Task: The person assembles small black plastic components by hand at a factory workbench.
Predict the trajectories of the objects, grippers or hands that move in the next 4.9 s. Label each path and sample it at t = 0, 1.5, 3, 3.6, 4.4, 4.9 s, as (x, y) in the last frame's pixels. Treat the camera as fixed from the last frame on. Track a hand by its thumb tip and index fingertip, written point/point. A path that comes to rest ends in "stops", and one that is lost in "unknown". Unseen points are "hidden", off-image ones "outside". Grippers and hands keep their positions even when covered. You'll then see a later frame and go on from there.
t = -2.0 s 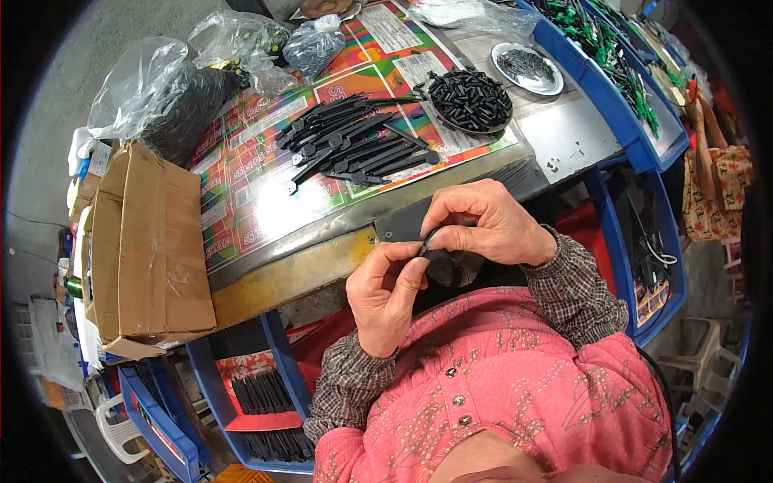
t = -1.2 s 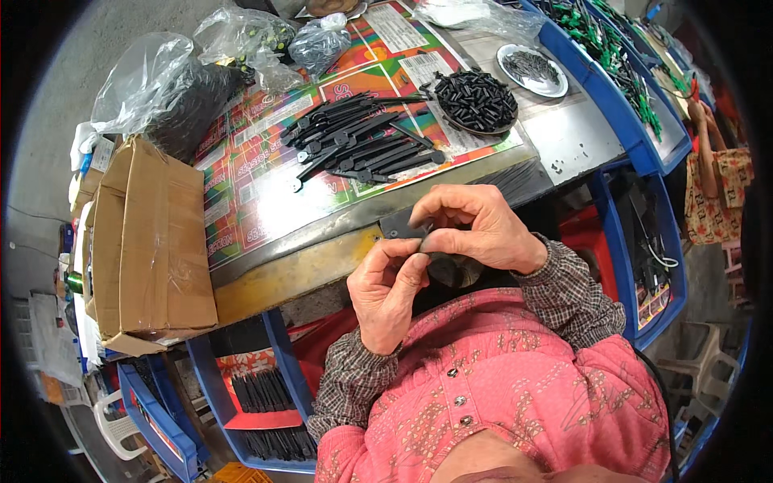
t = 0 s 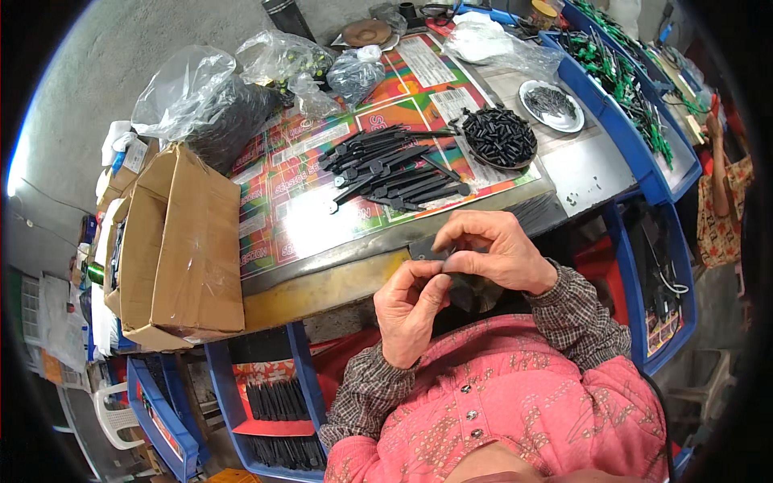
black plastic lever: (443, 267) (440, 267) (371, 252) (297, 354) (250, 398) hidden
left hand: (444, 277)/(442, 270) (440, 273)/(436, 270) (376, 262)/(370, 251) (299, 351)/(291, 343) (247, 395)/(244, 395) (265, 355)/(260, 350)
right hand: (444, 261)/(449, 256) (437, 255)/(443, 251) (453, 233)/(452, 231) (465, 214)/(463, 214) (464, 216)/(462, 216) (450, 229)/(451, 229)

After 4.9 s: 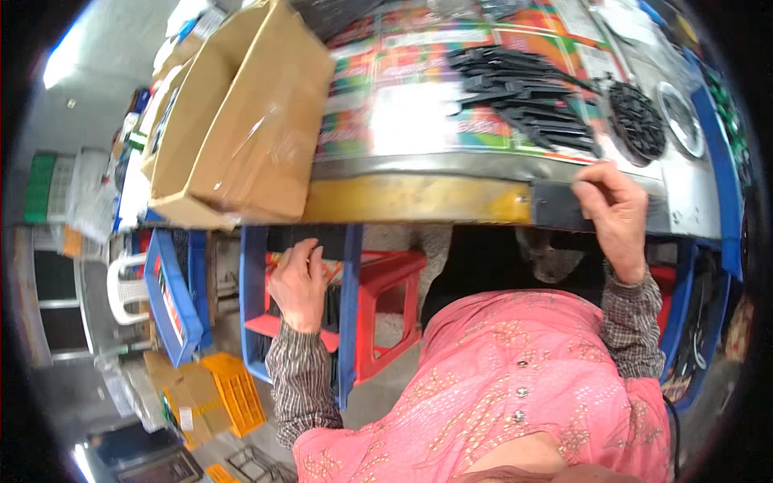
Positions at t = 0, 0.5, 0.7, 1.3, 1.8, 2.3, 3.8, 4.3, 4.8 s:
black plastic lever: (573, 144) (573, 144) (573, 144) (573, 144) (579, 151) (582, 151) (582, 172) (586, 208) (584, 218)
left hand: (314, 251)/(310, 244) (497, 161)/(504, 145) (522, 149)/(531, 134) (556, 150)/(562, 137) (560, 153)/(565, 142) (563, 156)/(571, 146) (595, 184)/(589, 168) (588, 217)/(592, 205) (587, 228)/(585, 215)
right hand: (577, 185)/(578, 185) (589, 192)/(590, 191) (592, 191)/(594, 188) (610, 184)/(612, 181) (639, 175)/(642, 172) (690, 144)/(687, 140) (687, 144)/(688, 139) (632, 210)/(632, 201) (625, 215)/(627, 203)

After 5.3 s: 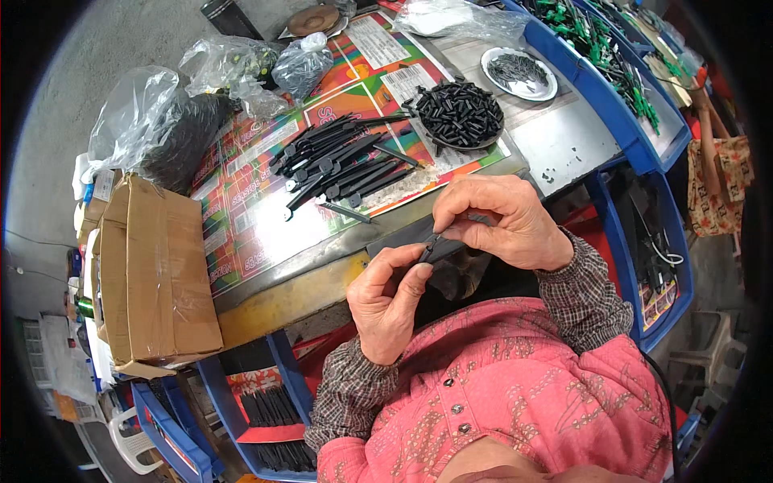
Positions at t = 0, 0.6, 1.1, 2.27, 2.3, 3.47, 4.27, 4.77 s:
black plastic lever: (425, 254) (426, 253) (426, 252) (398, 246) (398, 246) (400, 244) (428, 257) (422, 264)
small black plastic cap: hidden hidden hidden hidden hidden (477, 114) (447, 224) (428, 250)
right hand: (452, 233)/(442, 227) (453, 232)/(442, 227) (446, 237)/(443, 226) (498, 125)/(501, 115) (497, 125)/(501, 114) (485, 119)/(485, 111) (451, 232)/(440, 219) (433, 255)/(430, 248)

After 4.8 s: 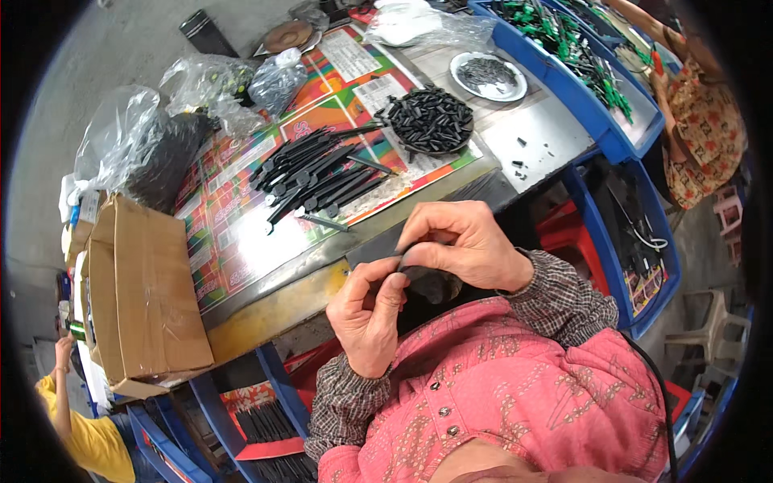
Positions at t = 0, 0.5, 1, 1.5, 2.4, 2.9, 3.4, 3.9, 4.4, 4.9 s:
black plastic lever: (400, 267) (404, 260) (412, 257) (411, 259) (411, 260) (407, 258) (404, 258) (405, 259) (401, 261) (395, 268)
small black plastic cap: (405, 252) (410, 247) (418, 246) (415, 249) hidden hidden hidden (407, 254) (403, 256) (361, 295)
right hand: (410, 257)/(406, 251) (409, 261)/(409, 248) (419, 254)/(414, 244) (416, 248)/(415, 242) (410, 249)/(417, 247) (405, 245)/(411, 239) (402, 246)/(411, 245) (405, 247)/(407, 246) (401, 248)/(408, 245) (393, 256)/(402, 254)

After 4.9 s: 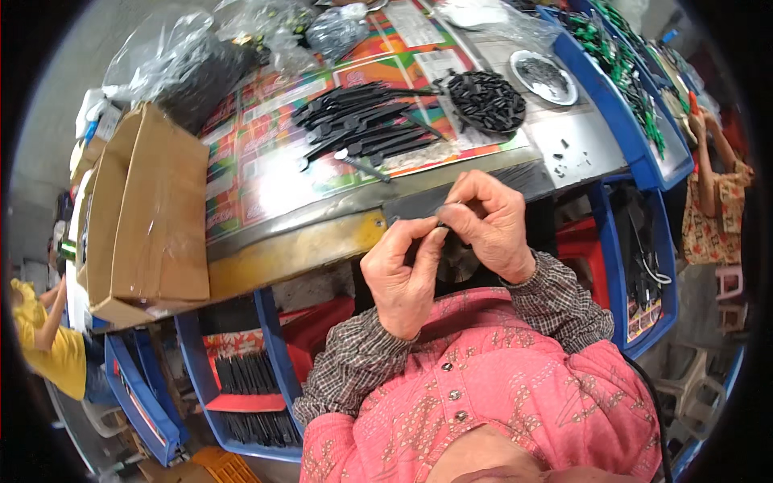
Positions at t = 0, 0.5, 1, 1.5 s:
black plastic lever: (437, 226) (340, 290) (240, 366) hidden
small black plastic cap: (391, 249) (348, 274) hidden hidden
left hand: (437, 232)/(433, 224) (342, 297)/(334, 288) (246, 365)/(239, 366) (247, 361)/(242, 359)
right hand: (440, 213)/(448, 213) (470, 185)/(468, 190) (463, 188)/(462, 197) (456, 196)/(457, 202)

